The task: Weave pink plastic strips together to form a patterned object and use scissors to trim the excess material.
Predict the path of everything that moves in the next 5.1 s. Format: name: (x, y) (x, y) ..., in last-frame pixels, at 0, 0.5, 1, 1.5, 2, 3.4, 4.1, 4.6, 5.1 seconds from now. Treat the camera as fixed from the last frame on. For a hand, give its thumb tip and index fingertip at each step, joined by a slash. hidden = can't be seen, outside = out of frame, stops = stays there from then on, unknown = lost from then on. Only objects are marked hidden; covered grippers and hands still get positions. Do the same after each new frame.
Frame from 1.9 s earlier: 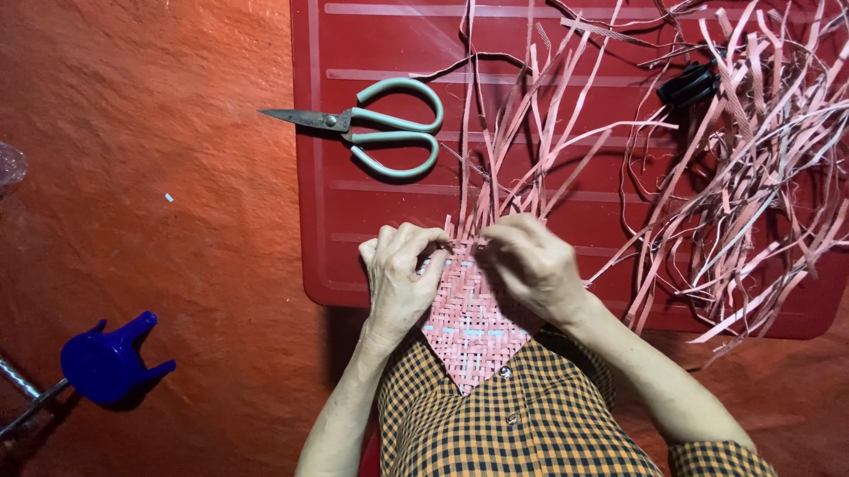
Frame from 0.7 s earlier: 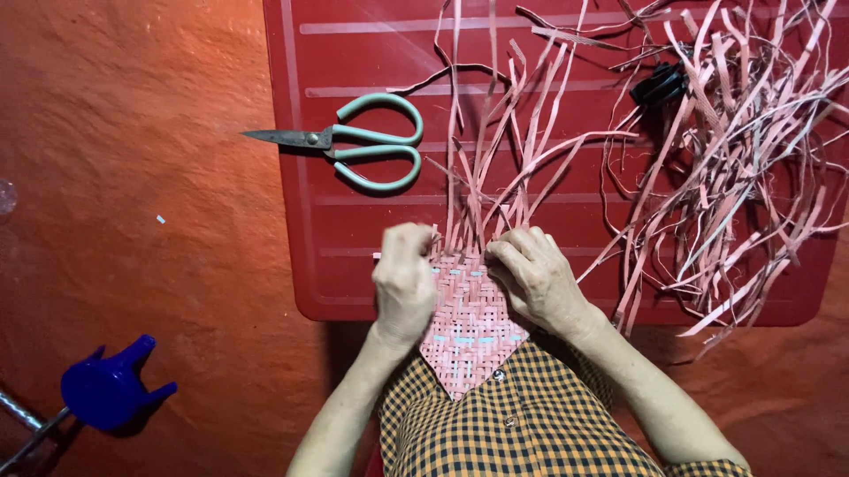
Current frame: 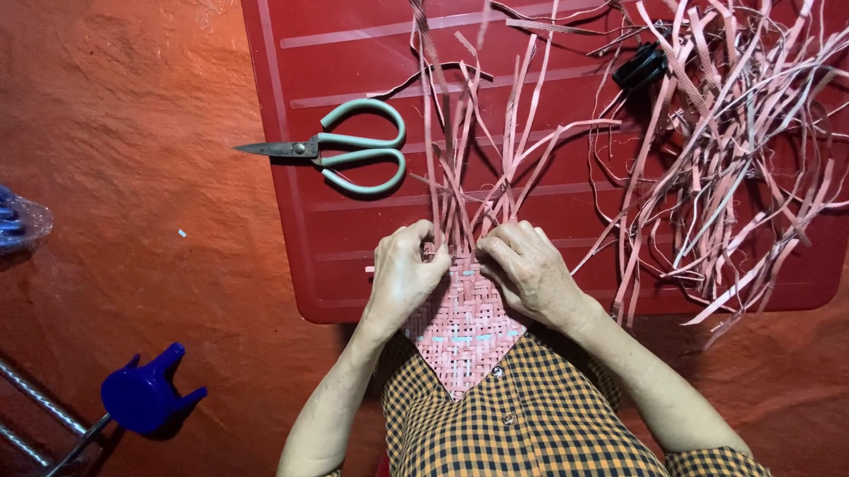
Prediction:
pink woven piece: (462, 315) (462, 316) (463, 316) (461, 317) (455, 305) (477, 262) (475, 261) (475, 262) (469, 266)
left hand: (447, 252)/(436, 250) (450, 260)/(443, 225) (447, 263)/(448, 246) (443, 266)/(438, 252) (413, 250)/(416, 242) (417, 212)/(408, 196) (419, 219)/(409, 208) (414, 224)/(412, 218) (410, 226)/(409, 222)
right hand: (476, 264)/(476, 249) (476, 262)/(477, 248) (478, 264)/(478, 252) (478, 263)/(457, 255) (472, 253)/(455, 243) (437, 214)/(431, 198) (436, 210)/(440, 199) (427, 203)/(422, 177) (426, 215)/(431, 208)

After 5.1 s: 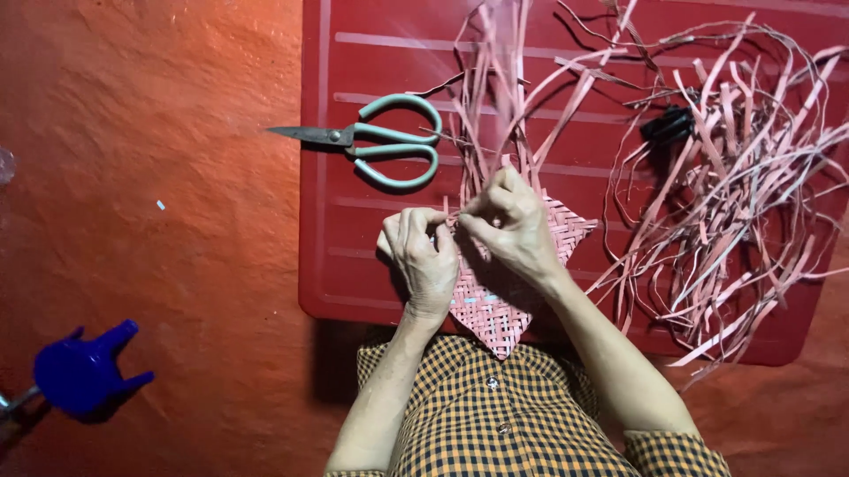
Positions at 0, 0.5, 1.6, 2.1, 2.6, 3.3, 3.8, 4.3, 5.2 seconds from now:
left hand: (441, 228)/(444, 223) (439, 232)/(450, 231) (470, 221)/(466, 210) (457, 227)/(457, 222) (452, 239)/(454, 229) (447, 247)/(450, 243) (443, 255)/(445, 255) (443, 239)/(448, 227) (447, 251)/(442, 248)
right hand: (462, 219)/(468, 213) (465, 222)/(463, 217) (484, 241)/(479, 237) (490, 239)/(482, 237) (477, 239)/(477, 235) (473, 246)/(472, 234) stops

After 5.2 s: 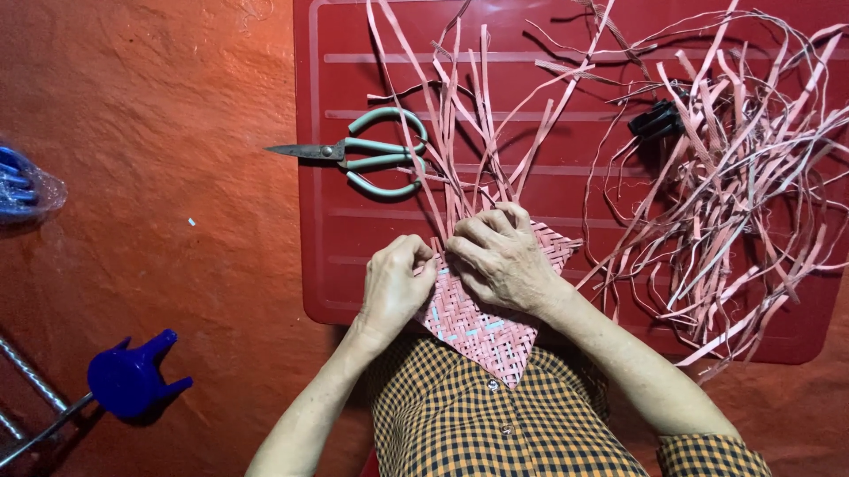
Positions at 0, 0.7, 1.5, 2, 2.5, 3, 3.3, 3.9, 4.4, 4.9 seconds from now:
left hand: (432, 263)/(427, 260) (435, 273)/(435, 262) (427, 278)/(437, 258) (446, 245)/(447, 247) (459, 250)/(449, 231) (457, 240)/(448, 231) (448, 242)/(449, 239) (447, 249)/(450, 240) (463, 192)/(464, 177) (472, 249)/(484, 233)
right hand: (456, 261)/(450, 247) (452, 256)/(449, 250) (464, 263)/(457, 253) (470, 261)/(460, 253) (471, 261)/(464, 251) (472, 258)/(464, 252) (475, 264)/(464, 253) (475, 260)/(463, 251) (487, 247)/(481, 233) (502, 250)/(492, 236)

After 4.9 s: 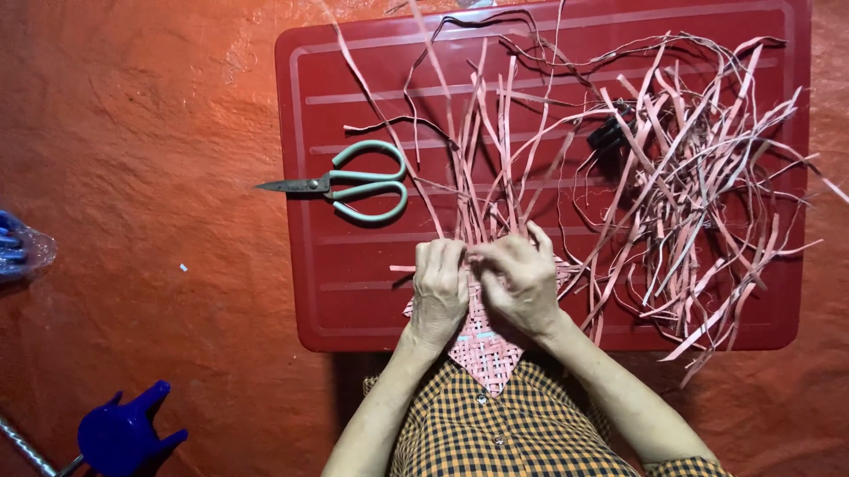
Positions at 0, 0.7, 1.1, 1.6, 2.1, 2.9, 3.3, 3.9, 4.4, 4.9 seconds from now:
pink woven piece: (480, 322) (486, 304) (489, 296) (497, 299) (486, 289) stops
left hand: (457, 270)/(466, 253) (464, 262)/(476, 241) (479, 261)/(480, 245) (497, 259)/(479, 248) (486, 245)/(468, 234) (476, 244)/(471, 220) (475, 246)/(477, 228) (477, 245)/(481, 234) stops
right hand: (484, 267)/(473, 255) (494, 265)/(505, 237) (494, 254)/(498, 237) (564, 233)/(559, 224) (534, 231)/(539, 211) (488, 189)/(495, 186) (485, 203)/(498, 206) (534, 162)/(520, 153) (525, 219)/(521, 217) (519, 218)/(519, 220)

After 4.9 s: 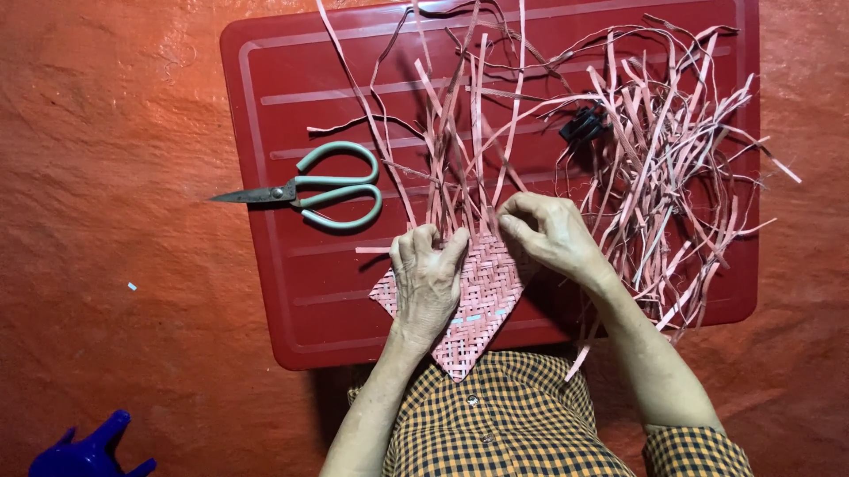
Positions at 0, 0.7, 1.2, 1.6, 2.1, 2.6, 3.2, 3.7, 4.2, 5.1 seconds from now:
tangled pile of pink strips: (655, 167) (655, 167) (655, 167) (656, 164) (662, 165) (664, 167) (641, 175) (669, 186) (642, 184) (737, 191)
right hand: (501, 220)/(501, 222) (498, 184)/(514, 185) (614, 228)/(606, 227) (624, 239)/(633, 236) (682, 286)/(683, 260) (737, 275)/(735, 275) (705, 243)/(738, 232) (803, 245)/(811, 236) (665, 250)/(685, 243) outside

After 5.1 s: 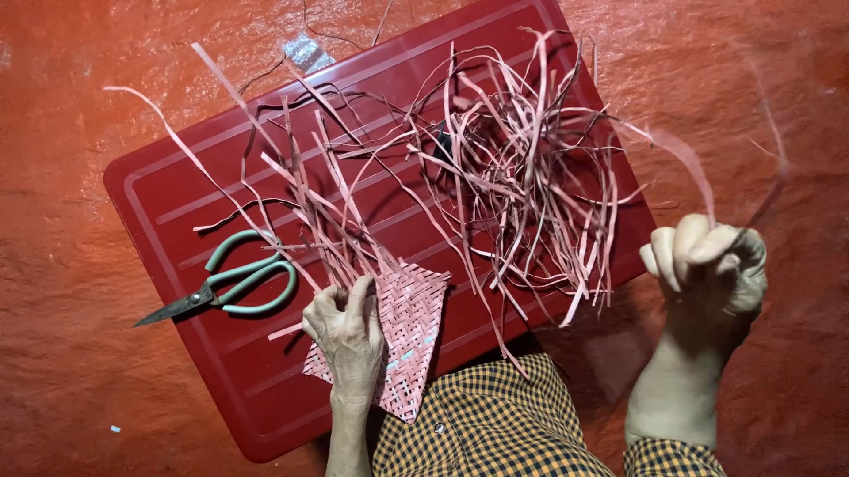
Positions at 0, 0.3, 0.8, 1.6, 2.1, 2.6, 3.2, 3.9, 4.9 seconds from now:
tangled pile of pink strips: (525, 172) (515, 168) (506, 164) (499, 167) (518, 177) (510, 172) (510, 172) (513, 175) (480, 188)
single pink plastic strip: hidden hidden hidden hidden hidden hidden hidden (618, 168) (604, 200)
right hand: (731, 266)/(697, 263) (555, 202)/(541, 201) (545, 196)/(544, 190) (524, 147)/(513, 159) (593, 204)/(608, 202) (730, 211)/(754, 175) (567, 215)/(579, 212) (617, 174)/(624, 165) (551, 141)/(563, 138)

